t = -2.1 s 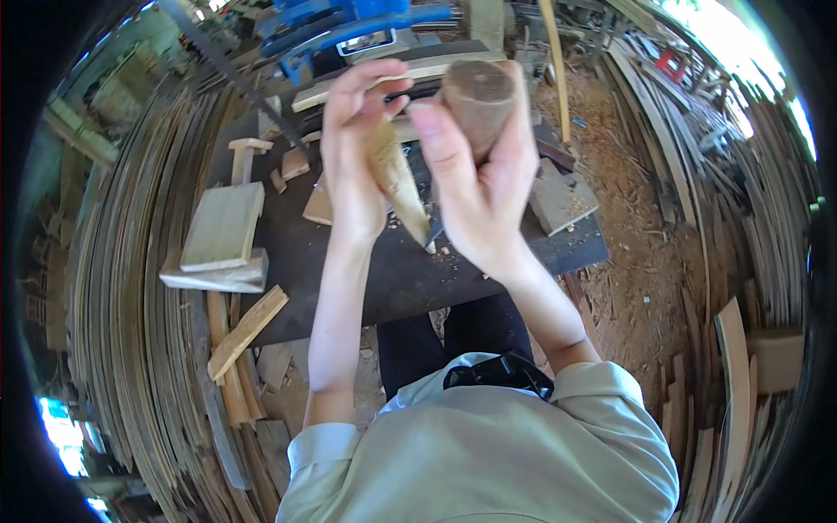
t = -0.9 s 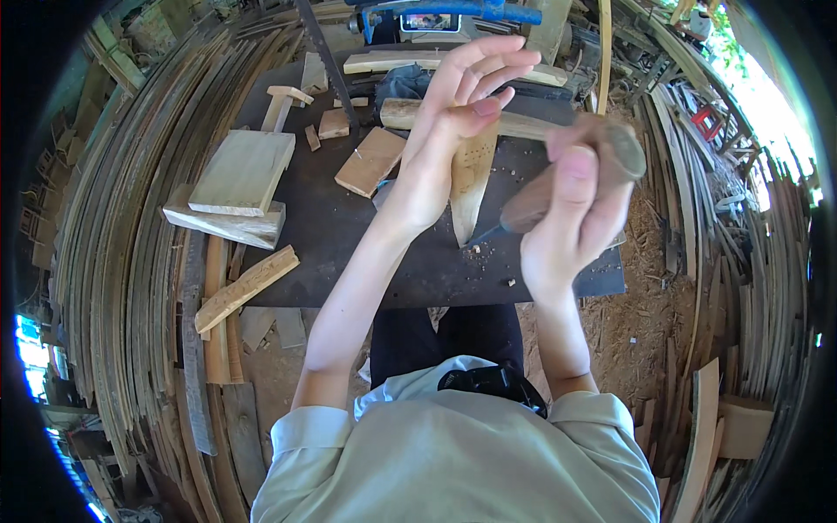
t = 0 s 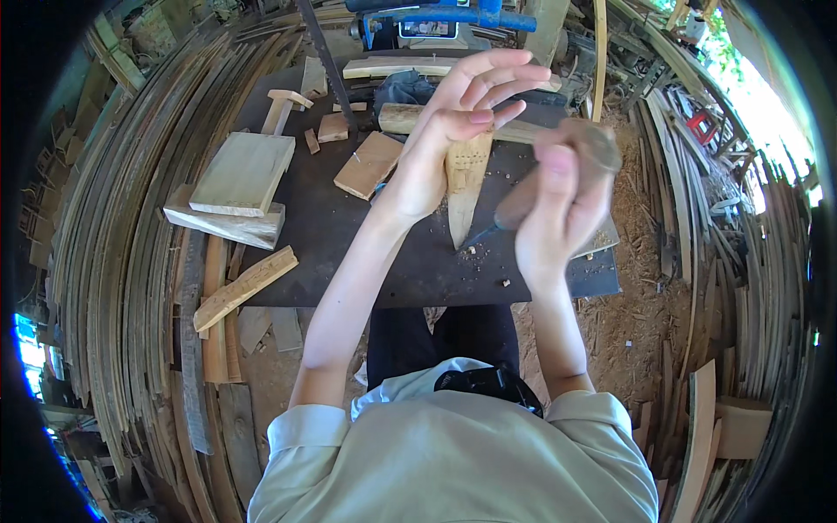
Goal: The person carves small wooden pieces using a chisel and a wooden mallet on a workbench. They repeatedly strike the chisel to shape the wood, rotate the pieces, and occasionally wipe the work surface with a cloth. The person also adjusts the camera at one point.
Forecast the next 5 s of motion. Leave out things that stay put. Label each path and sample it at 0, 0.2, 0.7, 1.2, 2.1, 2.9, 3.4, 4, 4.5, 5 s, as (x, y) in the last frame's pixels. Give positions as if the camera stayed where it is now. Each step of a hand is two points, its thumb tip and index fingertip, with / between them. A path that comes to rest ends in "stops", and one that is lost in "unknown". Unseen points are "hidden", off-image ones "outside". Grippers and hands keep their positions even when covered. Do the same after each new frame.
tapered light wooden stick: (466, 180) (471, 182) (478, 182) (468, 177) (474, 179) (474, 182) (470, 181) (483, 168) stops
broad dark blade with round wooden handle: (518, 207) (498, 200) (527, 219) (508, 207) (500, 206) (497, 210) (517, 208) (516, 227) (500, 207) (491, 204)
left hand: (485, 117)/(521, 54) (497, 121)/(539, 59) (511, 124)/(547, 68) (490, 100)/(516, 51) (502, 106)/(527, 88) (483, 94)/(494, 119) (470, 85)/(486, 113) (477, 102)/(492, 125) stops
right hand: (547, 146)/(537, 134) (520, 147)/(518, 139) (542, 174)/(565, 154) (542, 139)/(552, 130) (506, 150)/(543, 129) (494, 201)/(513, 133) (549, 160)/(560, 129) (559, 193)/(558, 173) (536, 154)/(533, 142) (513, 150)/(520, 132)

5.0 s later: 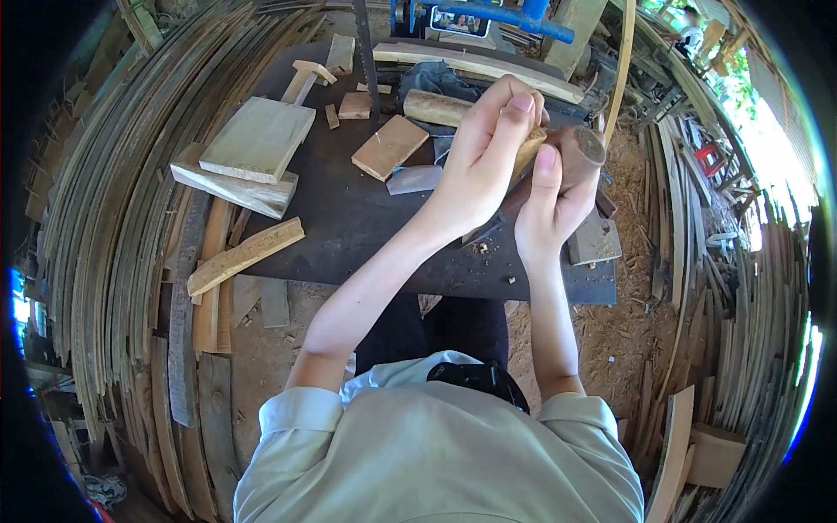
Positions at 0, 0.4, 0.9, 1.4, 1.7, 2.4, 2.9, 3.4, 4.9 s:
tapered light wooden stick: (519, 163) (501, 130) (500, 132) (514, 139) (499, 175) (501, 175) (501, 174) (497, 170) (489, 174)
broad dark blade with round wooden handle: (519, 199) (529, 201) (526, 201) (552, 213) (540, 203) (534, 185) (544, 197) (523, 182) (543, 206)
left hand: (527, 102)/(531, 126) (527, 101)/(534, 127) (533, 108)/(526, 115) (543, 123)/(540, 128) (512, 102)/(526, 113) (535, 104)/(575, 89) (537, 101)/(585, 83) (533, 99)/(584, 88) (516, 96)/(572, 83)
right hand: (548, 150)/(554, 135) (565, 160)/(563, 146) (539, 158)/(580, 141) (566, 173)/(594, 155) (576, 170)/(567, 146) (546, 134)/(566, 106) (574, 158)/(573, 121) (530, 147)/(538, 117) (588, 194)/(557, 144)

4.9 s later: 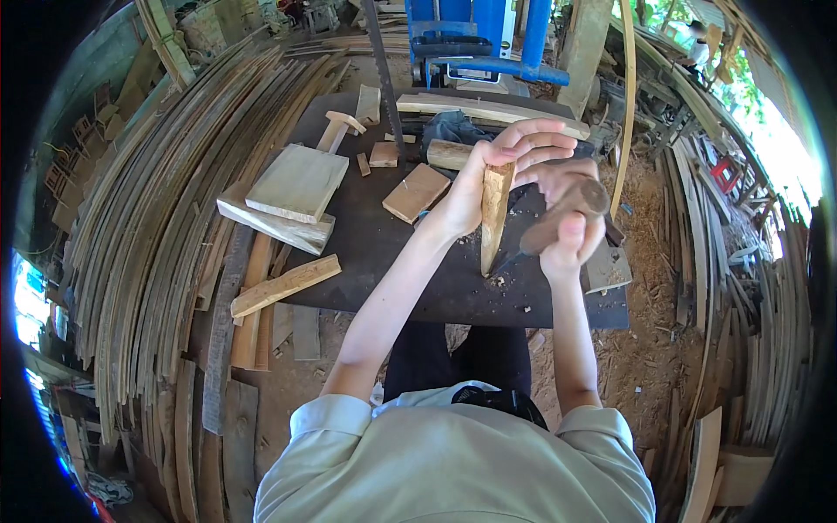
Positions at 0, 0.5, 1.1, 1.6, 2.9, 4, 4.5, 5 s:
tapered light wooden stick: (494, 213) (501, 220) (500, 214) (510, 217) (511, 208) (496, 208) (497, 209) (489, 204)
broad dark blade with round wooden handle: (538, 237) (531, 231) (536, 234) (544, 237) (525, 221) (519, 222) (517, 219) (572, 284)
left hand: (510, 147)/(561, 127) (516, 151)/(564, 144) (505, 142)/(552, 135) (520, 152)/(561, 145) (515, 137)/(553, 148) (510, 136)/(553, 118) (512, 139)/(554, 126) (484, 130)/(492, 161)
right hand: (572, 222)/(549, 183) (552, 204)/(548, 165) (560, 204)/(556, 183) (560, 209)/(568, 187) (543, 191)/(547, 175) (521, 184)/(539, 164) (518, 183)/(537, 165) (562, 267)/(570, 286)

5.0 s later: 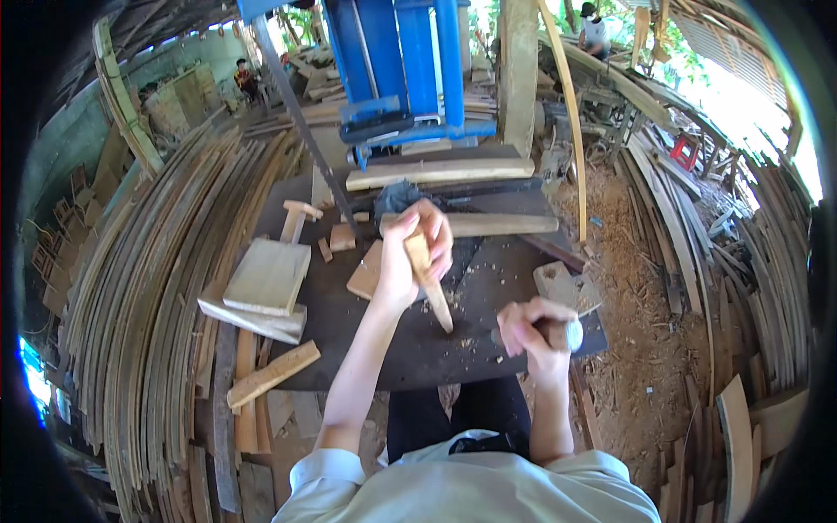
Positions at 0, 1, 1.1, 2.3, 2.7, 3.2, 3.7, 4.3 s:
tapered light wooden stick: (430, 281) (412, 278) (412, 280) (426, 267) stops
broad dark blade with round wooden handle: (526, 335) (506, 353) (507, 354) (444, 293) (440, 282) (450, 280) (442, 278) (442, 282)
left hand: (410, 213)/(427, 238) (403, 253)/(433, 237) (410, 259)/(429, 237) (408, 238)/(433, 210) (399, 235)/(434, 203) (399, 231)/(432, 203) (403, 239)/(434, 209) (409, 237)/(433, 208)
right hand: (512, 322)/(524, 337) (547, 361)/(551, 372) (547, 361)/(551, 372) (449, 224)/(459, 246) (439, 210)/(446, 221) (437, 210)/(449, 221) (436, 206)/(441, 224) (452, 216)/(453, 222)

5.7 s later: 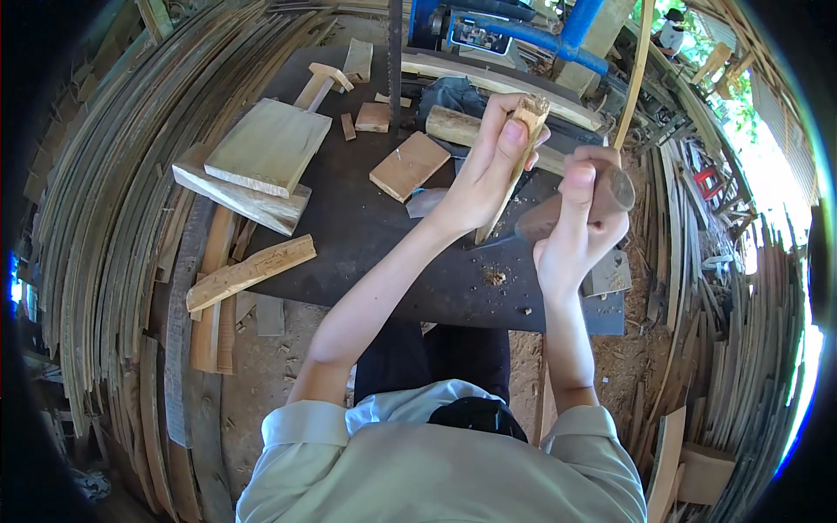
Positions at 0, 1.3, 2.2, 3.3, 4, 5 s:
tapered light wooden stick: (513, 174) (510, 175) (492, 160) (506, 169) (501, 166) (494, 166)
broad dark blade with round wooden handle: (536, 222) (542, 222) (572, 210) (554, 209) (532, 206) (547, 199)
left hand: (511, 120)/(533, 109) (512, 118)/(535, 110) (477, 95)/(515, 99) (499, 116)/(523, 144) (494, 105)/(524, 136) (472, 103)/(518, 137)
right hand: (575, 165)/(573, 167) (592, 159)/(586, 163) (647, 147)/(628, 163) (623, 140)/(589, 154) (581, 116)/(563, 136) (557, 104)/(551, 130)

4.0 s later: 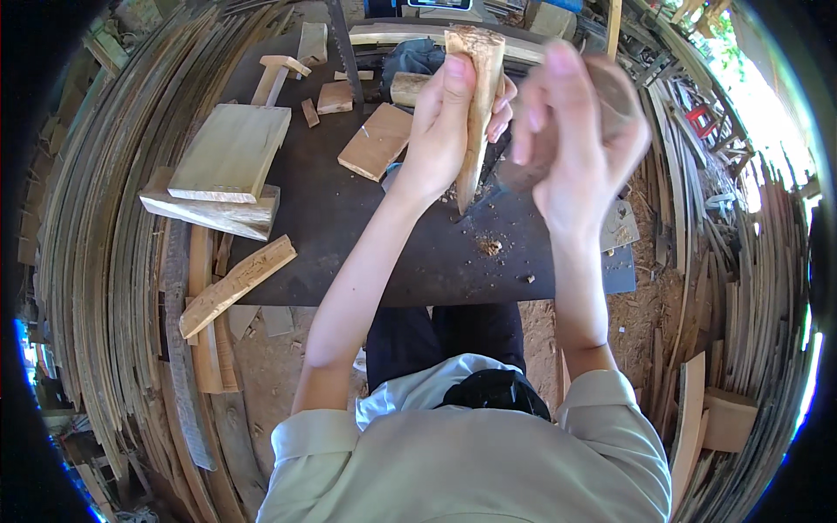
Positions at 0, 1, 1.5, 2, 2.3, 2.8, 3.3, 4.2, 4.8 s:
tapered light wooden stick: (476, 127) (469, 128) (473, 127) (478, 128) (483, 128) (496, 129) (505, 108) (493, 92) (416, 229)
broad dark blade with round wooden handle: (517, 171) (536, 160) (519, 155) (526, 158) (533, 161) (545, 172) (525, 173) (537, 173) (673, 361)
left hand: (454, 56)/(500, 88) (430, 60)/(493, 90) (433, 59)/(490, 96) (447, 57)/(500, 85) (477, 64)/(504, 76) (501, 74)/(519, 79) (509, 81)/(514, 77) (508, 88)/(503, 77) (243, 235)/(321, 241)
right hand: (563, 53)/(545, 81) (531, 43)/(529, 76) (506, 32)/(504, 60) (535, 46)/(529, 66) (548, 49)/(538, 72) (600, 67)/(577, 79) (589, 62)/(572, 88) (595, 66)/(584, 89) (648, 463)/(656, 434)

